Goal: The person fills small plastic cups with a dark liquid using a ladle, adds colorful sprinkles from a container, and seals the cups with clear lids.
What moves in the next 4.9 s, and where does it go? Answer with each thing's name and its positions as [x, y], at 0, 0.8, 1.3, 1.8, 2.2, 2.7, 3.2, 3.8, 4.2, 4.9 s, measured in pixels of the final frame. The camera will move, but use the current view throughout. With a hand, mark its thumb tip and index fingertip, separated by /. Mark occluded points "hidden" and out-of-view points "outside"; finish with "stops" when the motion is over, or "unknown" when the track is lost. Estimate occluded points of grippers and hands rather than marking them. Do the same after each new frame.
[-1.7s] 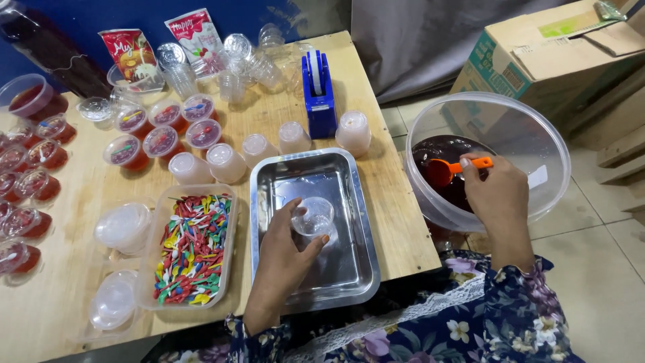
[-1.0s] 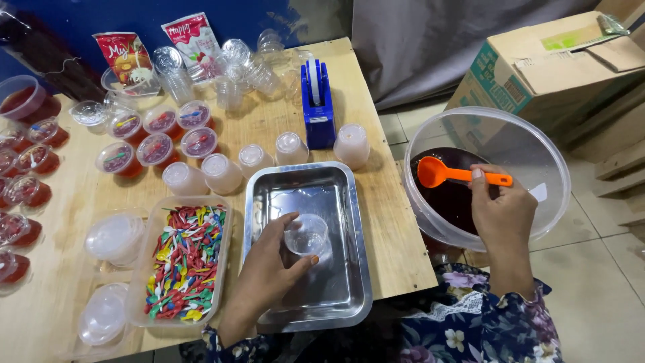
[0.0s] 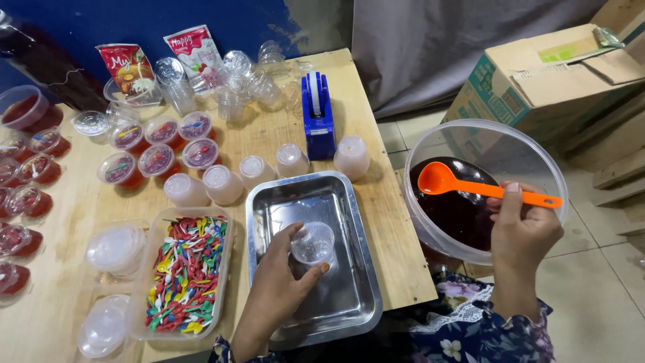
orange plastic ladle: [478, 189] [436, 225] [355, 262] [479, 204] [461, 200] [483, 209] [434, 243] [393, 256] [484, 202] [464, 211]
small clear plastic cup: [313, 245] [317, 243] [313, 244] [308, 249] [312, 246] [312, 248] [313, 248] [310, 249] [308, 243] [282, 237]
left hand: [324, 265]/[302, 223] [327, 265]/[307, 218] [324, 260]/[302, 220] [321, 270]/[298, 223] [323, 271]/[301, 222] [323, 272]/[303, 223] [325, 272]/[304, 223] [320, 270]/[301, 224] [321, 267]/[299, 218] [296, 258]/[270, 212]
right hand: [516, 184]/[500, 187] [494, 226]/[476, 227] [389, 294]/[382, 286] [531, 230]/[522, 222] [475, 206]/[477, 202] [520, 211]/[510, 212] [492, 252]/[477, 255] [437, 279]/[431, 274] [516, 217]/[509, 211] [484, 211]/[482, 211]

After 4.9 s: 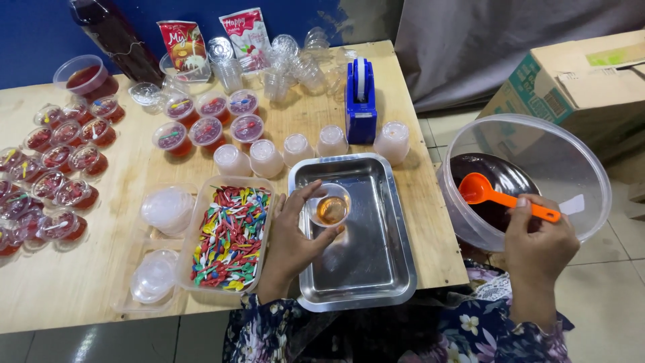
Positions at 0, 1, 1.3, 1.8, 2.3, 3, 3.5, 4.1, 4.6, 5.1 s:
orange plastic ladle: [504, 200] [398, 213] [372, 228] [519, 179] [501, 196] [532, 183] [410, 221] [443, 216] [514, 195] [524, 203]
right hand: [525, 200]/[522, 201] [436, 226]/[429, 223] [399, 257]/[397, 251] [564, 202]/[559, 195] [516, 192]/[518, 197] [619, 209]/[609, 200] [456, 237]/[448, 231] [499, 233]/[489, 232] [540, 200]/[536, 197] [560, 204]/[555, 204]

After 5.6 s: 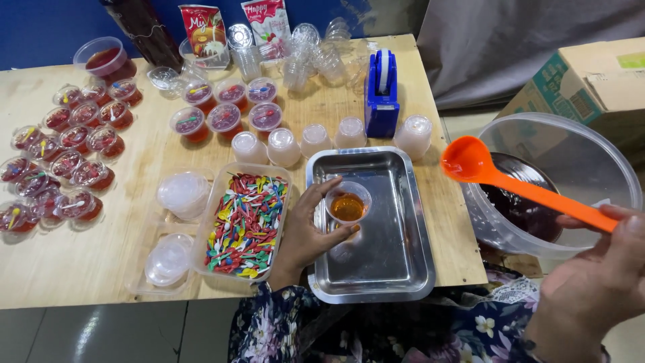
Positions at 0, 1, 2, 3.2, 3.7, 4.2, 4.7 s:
orange plastic ladle: [524, 190] [446, 215] [537, 204] [412, 225] [532, 197] [516, 204] [558, 204]
right hand: [631, 220]/[611, 217] [508, 239]/[495, 231] [565, 208]/[564, 209] [452, 264]/[444, 257] [599, 229]/[583, 222] [537, 207]/[530, 209] [609, 214]/[600, 214]

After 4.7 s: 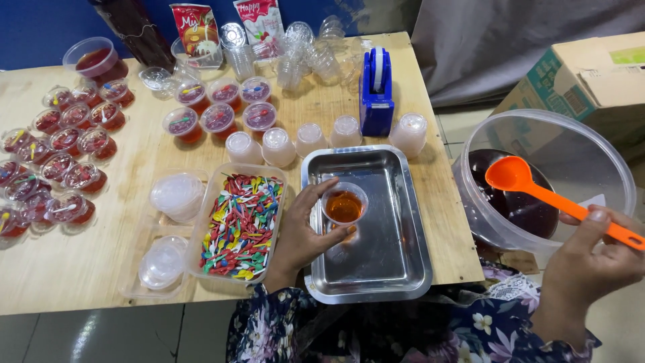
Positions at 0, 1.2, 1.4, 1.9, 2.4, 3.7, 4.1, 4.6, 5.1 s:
orange plastic ladle: [554, 200] [452, 221] [525, 197] [518, 198] [557, 202] [432, 224] [420, 212] [412, 207] [398, 211]
small clear plastic cup: [344, 205] [344, 205] [345, 205] [345, 205] [345, 206] [345, 206] [346, 208] [353, 216] [353, 218]
left hand: [353, 226]/[338, 179] [354, 227]/[337, 180] [353, 227]/[337, 180] [353, 226]/[338, 180] [353, 227]/[338, 181] [350, 228]/[338, 183] [351, 229]/[340, 184] [357, 236]/[351, 194] [360, 238]/[351, 197]
right hand: [605, 209]/[596, 210] [509, 250]/[500, 244] [592, 231]/[579, 225] [540, 201]/[534, 203] [605, 210]/[598, 210] [471, 268]/[465, 263] [459, 227]/[450, 219] [446, 230]/[442, 213] [457, 247]/[484, 213]

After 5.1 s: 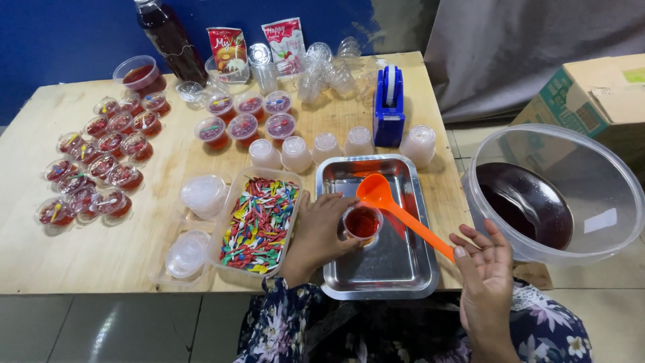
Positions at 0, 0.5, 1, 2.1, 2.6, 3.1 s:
orange plastic ladle: [405, 218] [369, 233] stops
clear round plastic lid: [204, 193] [204, 193] [204, 193] [200, 194] [184, 214] [291, 174]
left hand: [367, 242]/[360, 202] [330, 235]/[322, 200] [107, 250]/[117, 224] [126, 246]/[129, 234] [97, 252]/[101, 234] [229, 208]/[245, 175]
right hand: [459, 251]/[485, 221] [408, 234]/[413, 207] [188, 230]/[178, 222] [190, 250]/[189, 228] [177, 225]/[177, 214] [299, 174]/[297, 166]

